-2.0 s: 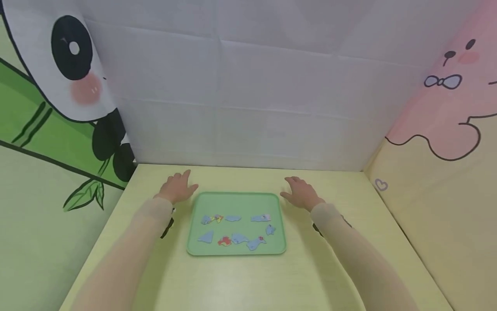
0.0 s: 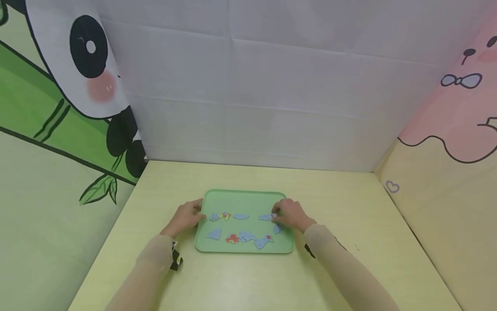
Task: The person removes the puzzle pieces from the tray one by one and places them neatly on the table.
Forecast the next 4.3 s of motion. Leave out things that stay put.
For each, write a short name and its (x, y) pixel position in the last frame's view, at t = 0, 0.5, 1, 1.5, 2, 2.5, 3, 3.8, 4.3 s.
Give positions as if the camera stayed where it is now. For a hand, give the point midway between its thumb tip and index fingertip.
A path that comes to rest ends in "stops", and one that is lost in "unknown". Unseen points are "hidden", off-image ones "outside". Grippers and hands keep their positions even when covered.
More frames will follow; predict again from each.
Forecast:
long blue puzzle piece with pink patch: (268, 218) (268, 218) (269, 217) (269, 216) (273, 212) (291, 207) (304, 205) (304, 209) (303, 210)
right hand: (265, 216) (266, 216) (267, 215) (267, 212) (272, 209) (289, 202) (302, 201) (302, 205) (300, 206)

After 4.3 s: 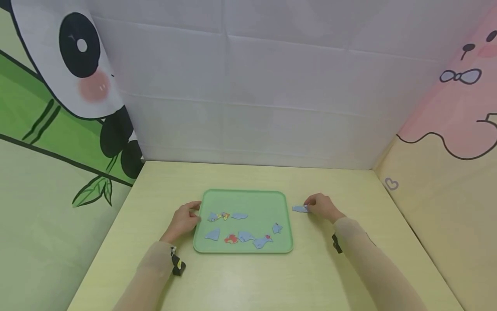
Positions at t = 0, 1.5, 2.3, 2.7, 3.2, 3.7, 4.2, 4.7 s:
right hand: (299, 206) (293, 201) (270, 198) (256, 203) (242, 210) (236, 215) (232, 216) (232, 217)

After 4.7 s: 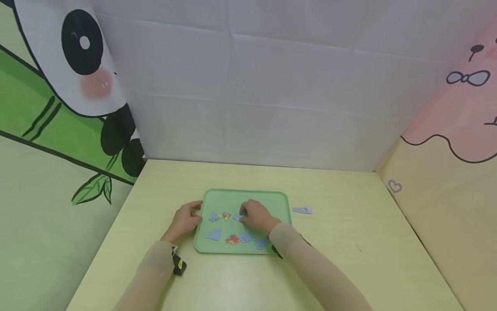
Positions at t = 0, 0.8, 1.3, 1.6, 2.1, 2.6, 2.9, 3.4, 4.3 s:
small narrow blue puzzle piece: (238, 217) (239, 217) (244, 214) (254, 206) (278, 200) (310, 204) (320, 208) stops
right hand: (233, 217) (233, 215) (239, 211) (248, 204) (273, 199) (304, 202) (315, 205) stops

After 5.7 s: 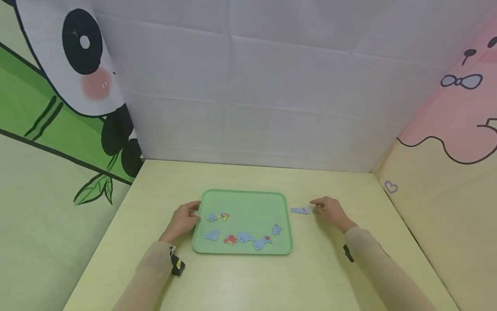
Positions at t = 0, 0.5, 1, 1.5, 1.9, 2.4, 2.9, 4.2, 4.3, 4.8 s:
blue and yellow puzzle piece: (217, 217) (217, 217) (217, 217) (217, 217) (217, 217) (217, 218) (219, 218) (223, 216) (223, 215) (231, 211)
right hand: (306, 205) (288, 203) (258, 200) (234, 207) (222, 212) (214, 217) (215, 217) (219, 213) (219, 213) (227, 208)

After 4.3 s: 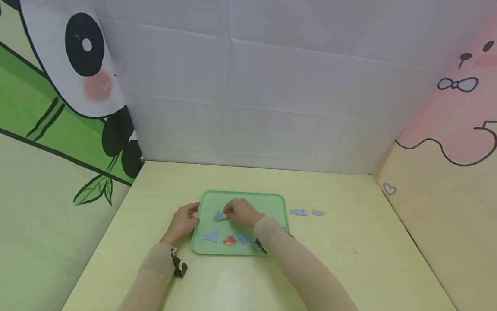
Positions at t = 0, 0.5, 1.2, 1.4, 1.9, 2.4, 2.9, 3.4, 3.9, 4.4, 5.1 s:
blue and yellow puzzle piece: (224, 216) (231, 212) (290, 197) (309, 200) (327, 206) (338, 211) stops
right hand: (220, 213) (228, 209) (285, 195) (303, 198) (321, 205) (332, 211) (330, 212) (328, 212) (329, 207) (316, 200) (276, 210)

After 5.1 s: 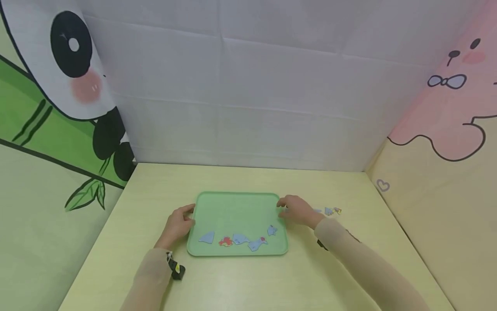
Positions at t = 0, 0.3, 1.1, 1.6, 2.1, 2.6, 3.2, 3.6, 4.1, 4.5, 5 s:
star-shaped blue puzzle piece: (272, 231) (272, 231) (271, 229) (271, 223) (276, 218) (307, 205) (340, 206) (350, 210) stops
right hand: (271, 211) (265, 221) (263, 228) (263, 221) (270, 213) (301, 200) (333, 203) (343, 207) stops

